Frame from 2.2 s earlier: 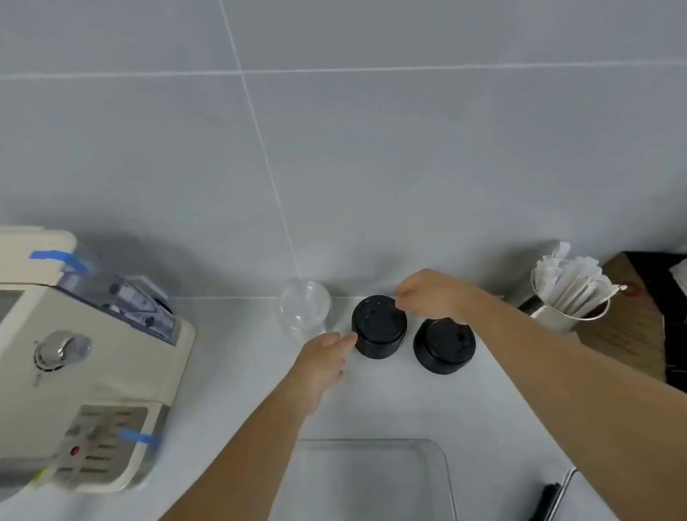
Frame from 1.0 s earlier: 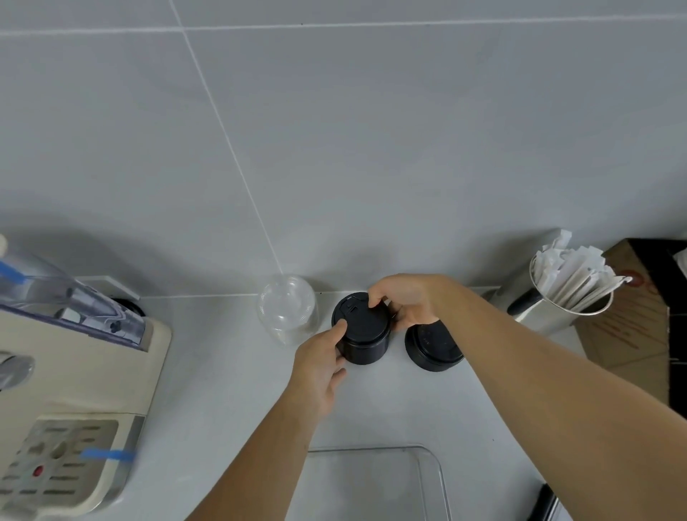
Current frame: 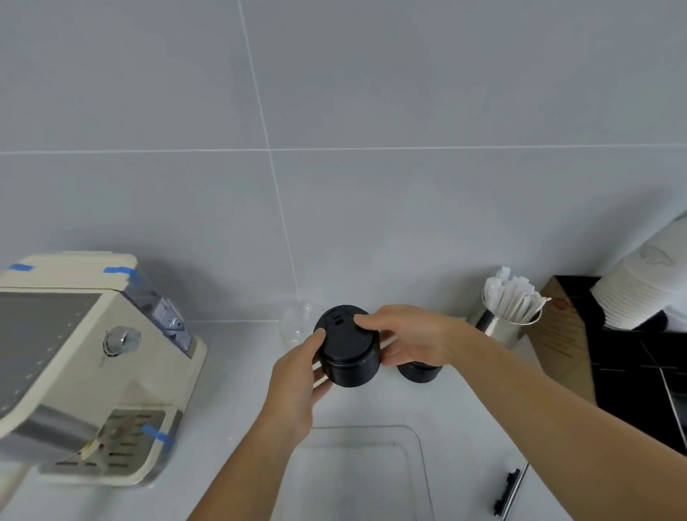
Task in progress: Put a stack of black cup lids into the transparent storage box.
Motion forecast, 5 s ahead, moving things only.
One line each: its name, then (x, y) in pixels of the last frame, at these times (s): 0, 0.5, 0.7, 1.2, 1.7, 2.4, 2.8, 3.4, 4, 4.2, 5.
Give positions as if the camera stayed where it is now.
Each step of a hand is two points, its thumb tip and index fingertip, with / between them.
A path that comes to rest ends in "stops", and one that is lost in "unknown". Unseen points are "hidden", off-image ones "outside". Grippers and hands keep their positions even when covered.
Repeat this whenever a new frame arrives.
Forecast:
stack of black cup lids: (348, 345) (353, 380) (356, 392) (360, 430) (364, 471) (349, 484) (358, 482) (377, 479) (387, 475) stops
left hand: (325, 335)/(336, 336) (318, 381)/(330, 376) (341, 420)/(323, 402) (346, 449)/(345, 426) (350, 484)/(345, 466) (353, 489)/(332, 473) (364, 494)/(330, 459) (356, 495)/(356, 460) (366, 497)/(383, 477) (369, 492)/(389, 475) (371, 496)/(384, 476)
right hand: (354, 322)/(355, 333) (368, 364)/(368, 362) (374, 381)/(369, 372) (388, 427)/(386, 416) (385, 479)/(382, 460) (382, 506)/(381, 472) outside/(370, 486) (396, 515)/(389, 477) (431, 501)/(413, 461) (427, 498)/(416, 468) (427, 506)/(409, 489)

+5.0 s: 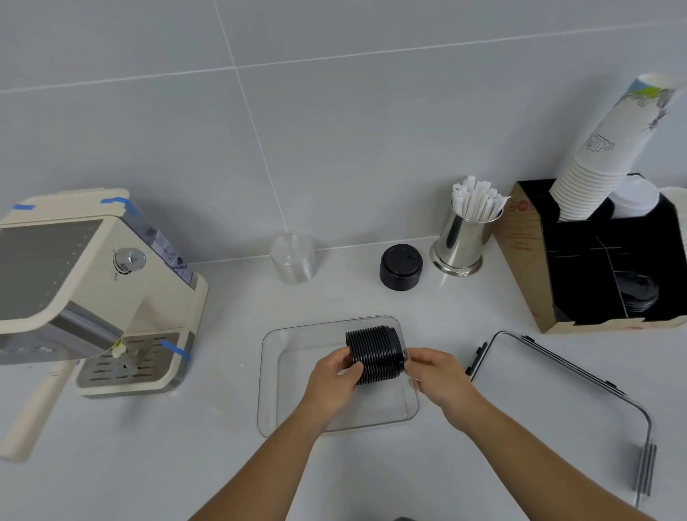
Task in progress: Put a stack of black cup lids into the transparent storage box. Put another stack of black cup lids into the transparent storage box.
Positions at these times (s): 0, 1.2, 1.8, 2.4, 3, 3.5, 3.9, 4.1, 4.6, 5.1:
stack of black cup lids: (400, 267) (400, 267) (400, 267) (399, 267) (402, 260) (396, 283) (389, 317) (385, 338) (392, 372) (384, 375)
left hand: (361, 364)/(370, 349) (357, 286)/(363, 285) (392, 261)/(379, 262) (392, 263)/(389, 265) (397, 255)/(386, 251) (391, 282)/(380, 258) (389, 316)/(381, 280) (382, 329)/(372, 294) (333, 364)/(337, 355) (346, 351)/(358, 351)
right hand: (407, 367)/(392, 357) (462, 278)/(452, 275) (424, 265)/(426, 266) (409, 267)/(414, 265) (415, 266)/(418, 258) (416, 261)/(413, 247) (399, 320)/(375, 269) (391, 335)/(373, 287) (409, 381)/(391, 339) (402, 392)/(386, 346)

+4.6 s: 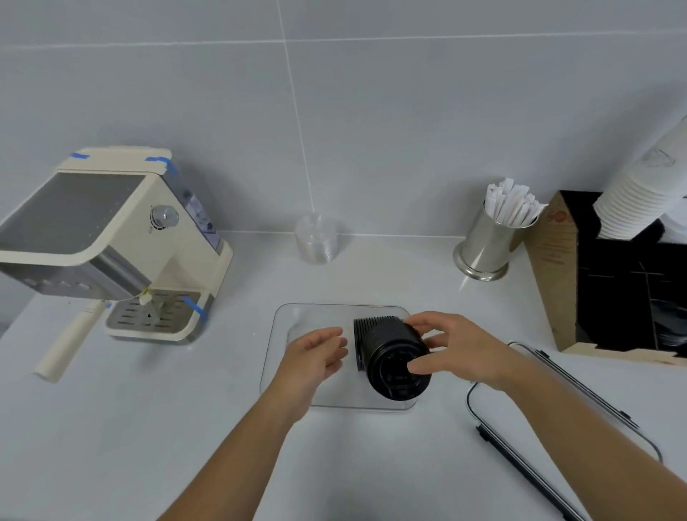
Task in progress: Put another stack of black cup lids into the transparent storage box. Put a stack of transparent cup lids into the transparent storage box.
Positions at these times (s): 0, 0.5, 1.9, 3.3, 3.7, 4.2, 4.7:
stack of black cup lids: (395, 361) (387, 364) (381, 380) (389, 384) stops
left hand: (339, 343)/(344, 335) (353, 334)/(365, 336) (365, 365)/(366, 368) (314, 321)/(319, 326) (274, 285)/(285, 290) (278, 242)/(282, 250) (303, 229)/(300, 240)
right hand: (410, 371)/(399, 329) (402, 381)/(393, 335) (396, 385)/(406, 337) (406, 330)/(400, 320) (384, 274)/(379, 271) (353, 231)/(351, 234) (325, 225)/(326, 232)

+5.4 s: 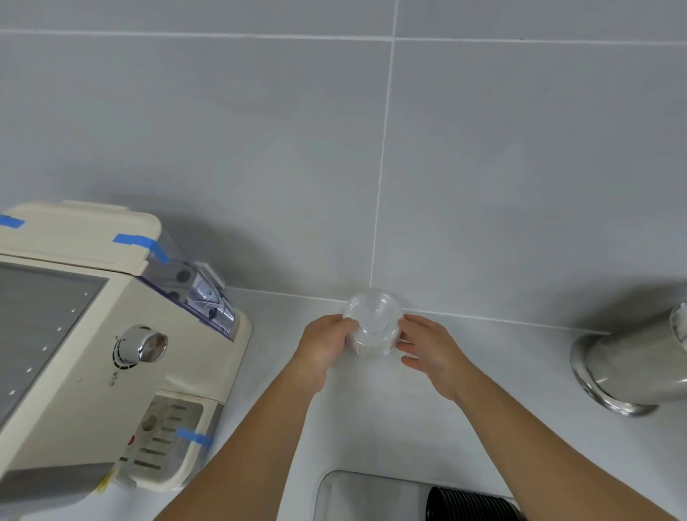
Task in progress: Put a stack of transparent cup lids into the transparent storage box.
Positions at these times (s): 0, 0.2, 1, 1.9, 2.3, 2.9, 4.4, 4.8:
stack of transparent cup lids: (374, 323) (376, 325) (395, 370) outside outside outside outside outside
left hand: (359, 329)/(361, 331) (362, 328)/(359, 329) (378, 397)/(364, 380) outside outside outside outside outside
right hand: (397, 328)/(388, 328) (401, 324)/(392, 326) (434, 378)/(422, 363) outside outside outside outside outside/(393, 494)

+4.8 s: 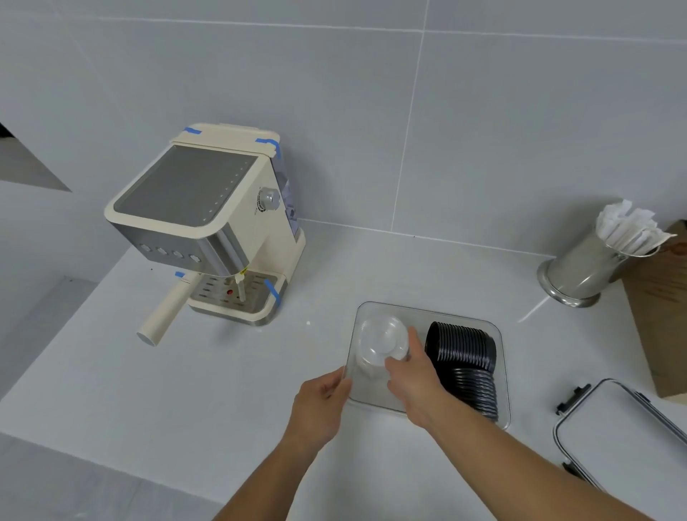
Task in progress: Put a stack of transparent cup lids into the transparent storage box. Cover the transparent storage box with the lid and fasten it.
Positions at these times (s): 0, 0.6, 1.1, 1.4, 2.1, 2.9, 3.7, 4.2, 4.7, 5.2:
clear box lid with black latches: (635, 453) (635, 453) (635, 453) (635, 453) (635, 453) (635, 453) (571, 477) (572, 480) (589, 455) (567, 396)
left hand: (352, 374)/(363, 384) (351, 373)/(365, 366) (350, 368)/(370, 375) (351, 369)/(365, 376) (423, 364)/(435, 364) (603, 403)/(609, 409) (610, 403)/(609, 405) (605, 402)/(612, 415) (626, 365)/(613, 384) (548, 309)/(553, 331)
right hand: (386, 361)/(404, 323) (390, 350)/(391, 330) (398, 356)/(387, 329) (397, 356)/(389, 341) (585, 394)/(554, 378) outside outside outside outside outside

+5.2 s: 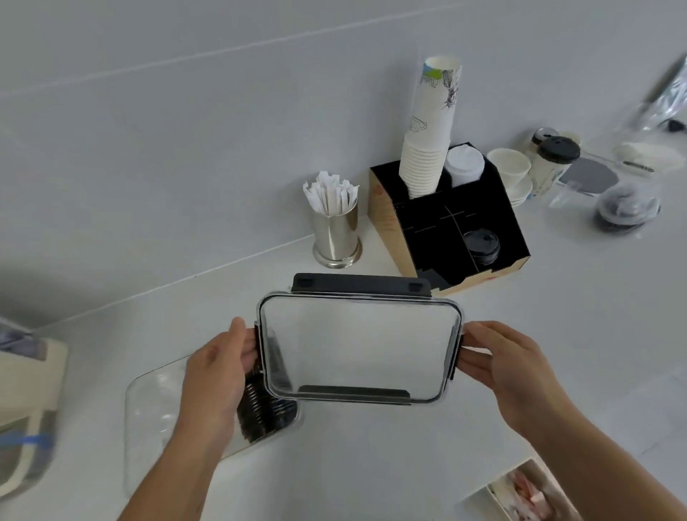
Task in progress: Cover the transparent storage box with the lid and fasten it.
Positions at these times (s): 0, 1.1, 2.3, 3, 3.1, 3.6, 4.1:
clear box lid with black latches: (359, 346) (180, 394) (205, 408) (215, 406) stops
left hand: (244, 317)/(265, 329) (57, 431)/(24, 425) (119, 434)/(101, 420) (126, 429)/(122, 419) (124, 424)/(109, 417) (119, 431)/(110, 425) (120, 429)/(119, 425)
right hand: (469, 330)/(455, 335) (269, 345)/(273, 313) (279, 369)/(276, 349) (278, 366)/(279, 350) (278, 365)/(279, 349) (277, 365)/(284, 335) (282, 363)/(276, 373)

